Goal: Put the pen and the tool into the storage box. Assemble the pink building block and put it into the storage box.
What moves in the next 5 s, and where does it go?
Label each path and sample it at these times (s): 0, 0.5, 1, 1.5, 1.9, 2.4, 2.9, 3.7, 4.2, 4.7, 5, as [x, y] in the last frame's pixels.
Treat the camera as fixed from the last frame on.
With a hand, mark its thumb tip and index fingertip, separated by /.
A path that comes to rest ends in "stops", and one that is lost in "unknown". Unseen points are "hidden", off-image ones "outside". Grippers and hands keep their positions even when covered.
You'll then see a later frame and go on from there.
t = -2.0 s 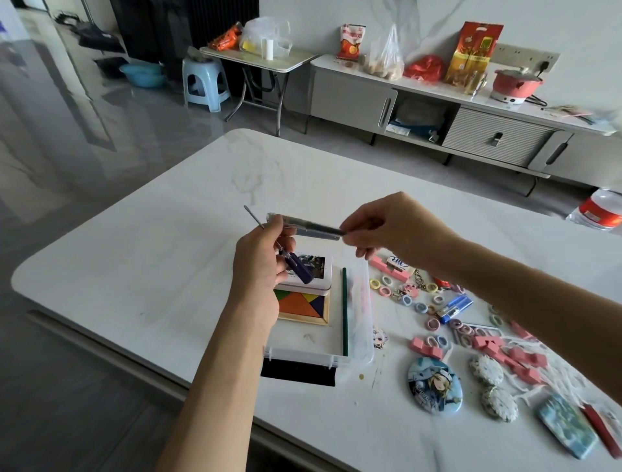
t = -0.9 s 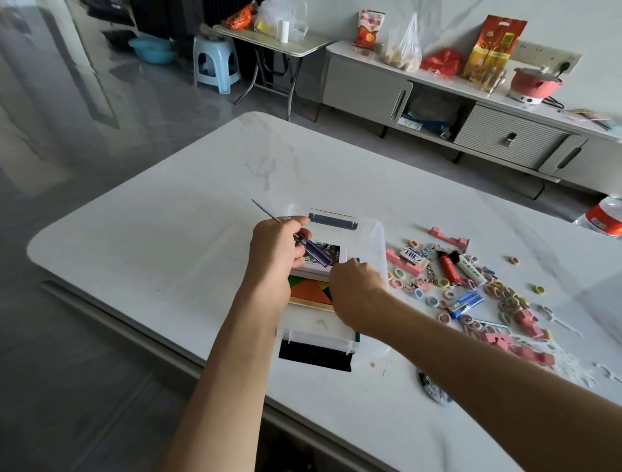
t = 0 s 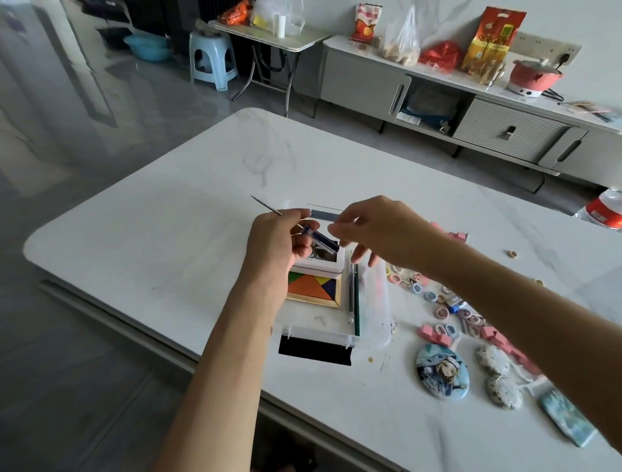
small blue-handled screwdriver: [302, 228] [359, 205] [353, 214] [361, 272] [354, 276] [346, 280] [350, 267] hidden hidden hidden hidden
long pink block piece: [453, 235] [453, 235] [453, 235] [453, 235] [453, 235] [453, 235] [453, 235] [449, 228] [542, 323] [545, 320] [548, 317]
long pink block piece: [402, 257] [402, 257] [402, 257] [402, 257] [402, 257] [402, 257] [402, 257] [402, 257] [409, 264] [440, 266] [467, 278]
long pink block piece: [515, 354] [515, 354] [515, 354] [515, 354] [515, 354] [515, 354] [515, 354] [515, 354] [515, 354] [526, 351] [561, 326]
left hand: [298, 219]/[312, 219] [321, 217]/[324, 215] [349, 239]/[344, 249] [261, 239]/[274, 218] [260, 240]/[275, 219] [259, 240]/[274, 219] [313, 226]/[318, 207] [382, 234]/[399, 233] [399, 253]/[403, 247] [439, 262]/[437, 262] [474, 280]/[468, 283]
right hand: [333, 229]/[335, 238] [379, 197]/[370, 195] [342, 229]/[343, 235] [356, 245]/[358, 256] [344, 256]/[343, 261] [347, 257]/[350, 261] [392, 234]/[372, 234] [437, 216]/[446, 229] [525, 335]/[542, 337] [545, 359]/[543, 361] [566, 333]/[574, 343]

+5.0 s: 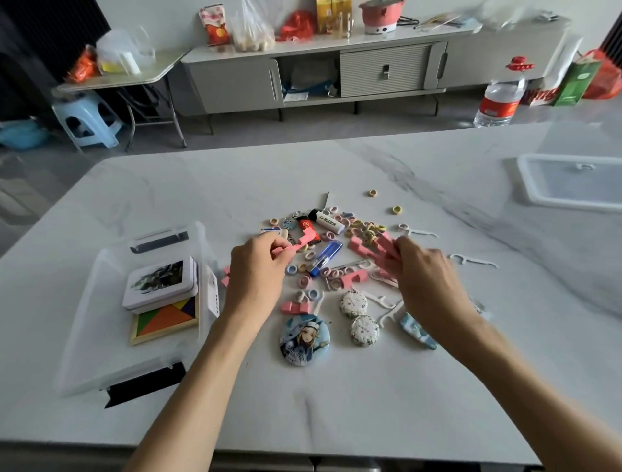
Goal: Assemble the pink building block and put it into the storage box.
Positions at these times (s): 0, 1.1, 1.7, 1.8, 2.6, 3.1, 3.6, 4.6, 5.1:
long pink block piece: [363, 249] [387, 244] [373, 252] [369, 252] [363, 252] [364, 257] [362, 259] [371, 247] [387, 251]
long pink block piece: [295, 243] [322, 250] [341, 276] [337, 276] [330, 270] [332, 273] [331, 278] [335, 284] [346, 300]
long pink block piece: [387, 249] [351, 235] [339, 249] [337, 249] [332, 247] [334, 253] [334, 261] [342, 270] [353, 287]
left hand: [292, 245]/[289, 250] [326, 247]/[333, 247] [328, 264]/[331, 249] [329, 261]/[333, 250] [318, 246]/[324, 243] [314, 247]/[322, 241] [320, 257]/[322, 245] [322, 264]/[323, 261] [336, 278]/[335, 271]
right hand: [386, 255]/[394, 261] [356, 255]/[355, 252] [345, 267]/[344, 251] [343, 268]/[342, 252] [345, 264]/[335, 256] [347, 270]/[337, 259] [348, 272]/[339, 270] [375, 251]/[371, 241] [378, 235]/[379, 237]

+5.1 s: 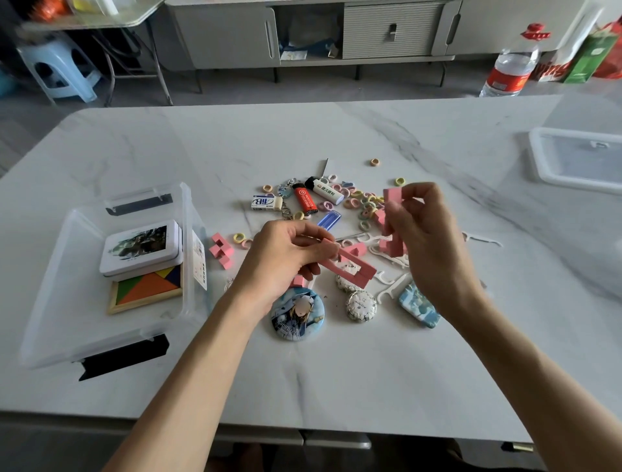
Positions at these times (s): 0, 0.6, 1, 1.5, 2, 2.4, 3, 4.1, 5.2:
long pink block piece: [394, 222] [352, 238] [332, 221] [311, 215] [87, 187] outside [38, 296] [46, 299] [49, 308]
long pink block piece: [345, 273] [347, 270] [328, 250] [310, 245] [107, 228] [6, 279] [59, 317] [66, 339] [66, 339]
long pink block piece: [354, 260] [351, 251] [332, 232] [318, 225] [152, 196] [65, 247] [98, 292] [100, 296] [99, 298]
left hand: [335, 249]/[334, 242] [340, 234]/[344, 235] [315, 221]/[319, 219] [301, 212]/[305, 210] [122, 190]/[132, 196] [26, 235]/[47, 257] [32, 276]/[30, 266] [36, 275]/[53, 273] [38, 273]/[42, 277]
right hand: [384, 204]/[385, 206] [348, 240]/[339, 226] [354, 239]/[353, 222] [337, 240]/[341, 213] [171, 205]/[174, 174] [92, 247]/[102, 233] [126, 287]/[137, 269] [127, 291]/[128, 282] [159, 265]/[137, 277]

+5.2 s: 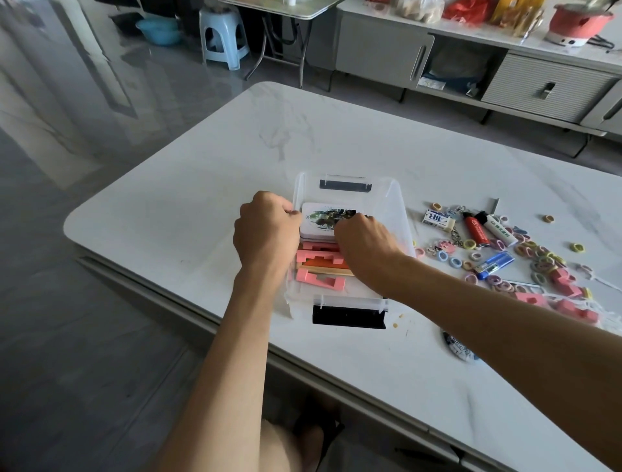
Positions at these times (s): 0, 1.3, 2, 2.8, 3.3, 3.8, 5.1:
left hand: [288, 216]/[295, 221] [295, 224]/[284, 235] [295, 224]/[283, 234] [299, 223]/[286, 235] [298, 223]/[293, 229] [297, 221]/[294, 223] [418, 241]/[418, 239]
right hand: [363, 245]/[354, 249] [342, 266]/[347, 259] [342, 296]/[339, 286] [339, 266]/[347, 269] [346, 284]/[353, 271] [353, 270]/[349, 264] [461, 291]/[464, 294]

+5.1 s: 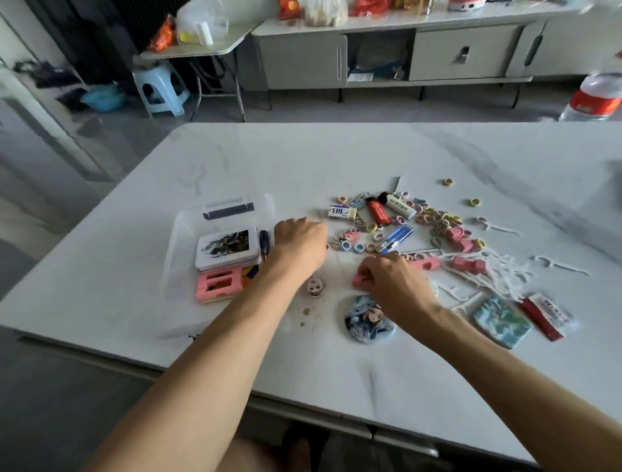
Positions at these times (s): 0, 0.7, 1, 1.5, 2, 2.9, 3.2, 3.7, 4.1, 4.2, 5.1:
short pink block piece: hidden [339, 250] [409, 258] [421, 265] [425, 265] [420, 262] [417, 264] [418, 267] [424, 273] [425, 274] [417, 271]
short pink block piece: [363, 280] [425, 272] [425, 257] [442, 247] [449, 255] [433, 253] [433, 258] [461, 250] [445, 254] [443, 257] [426, 255]
left hand: [307, 239]/[313, 236] [340, 253]/[335, 252] [415, 266]/[417, 266] [425, 259]/[428, 255] [430, 251]/[428, 254] [414, 249]/[425, 249] [418, 250]/[423, 245] [413, 253]/[413, 245] [424, 260]/[423, 252] [426, 260]/[425, 252] [419, 246]/[419, 248]
right hand: [355, 275]/[363, 276] [417, 261]/[423, 274] [424, 257]/[424, 257] [438, 241]/[431, 251] [425, 256]/[440, 263] [431, 258]/[430, 253] [425, 259]/[426, 257] [463, 243]/[439, 250] [433, 254]/[438, 244] [430, 254]/[432, 245] [428, 255]/[425, 243]

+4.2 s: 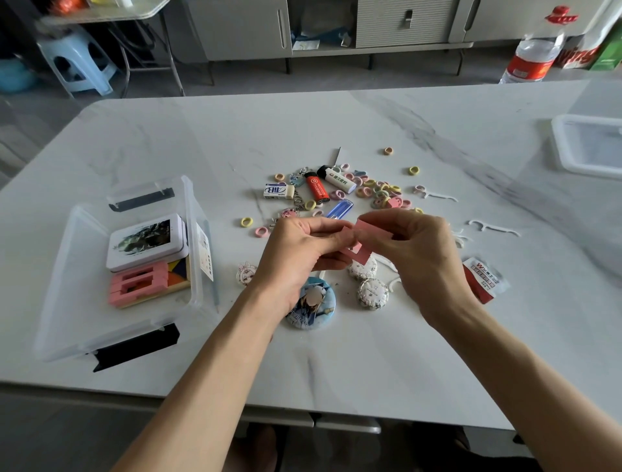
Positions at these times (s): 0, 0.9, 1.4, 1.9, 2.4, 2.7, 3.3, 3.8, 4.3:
short pink block piece: [356, 251] [347, 248] [342, 248] [323, 231] [128, 229] [160, 265] [167, 276] [163, 279] hidden
short pink block piece: [370, 231] [354, 230] [352, 229] [332, 213] [131, 207] [156, 250] [162, 263] [157, 266] hidden
left hand: [355, 235]/[355, 228] [347, 221]/[349, 224] [342, 220]/[341, 224] [319, 202]/[317, 209] [90, 194]/[109, 213] [48, 257]/[50, 244] [44, 273]/[55, 266] [47, 270]/[47, 266] [106, 217]/[100, 188]
right hand: [357, 230]/[359, 219] [355, 231]/[352, 217] [350, 234]/[347, 214] [321, 242]/[330, 201] [134, 233]/[139, 208] [163, 256]/[156, 235] [175, 251]/[159, 234] [175, 255]/[155, 236] [199, 227]/[177, 222]

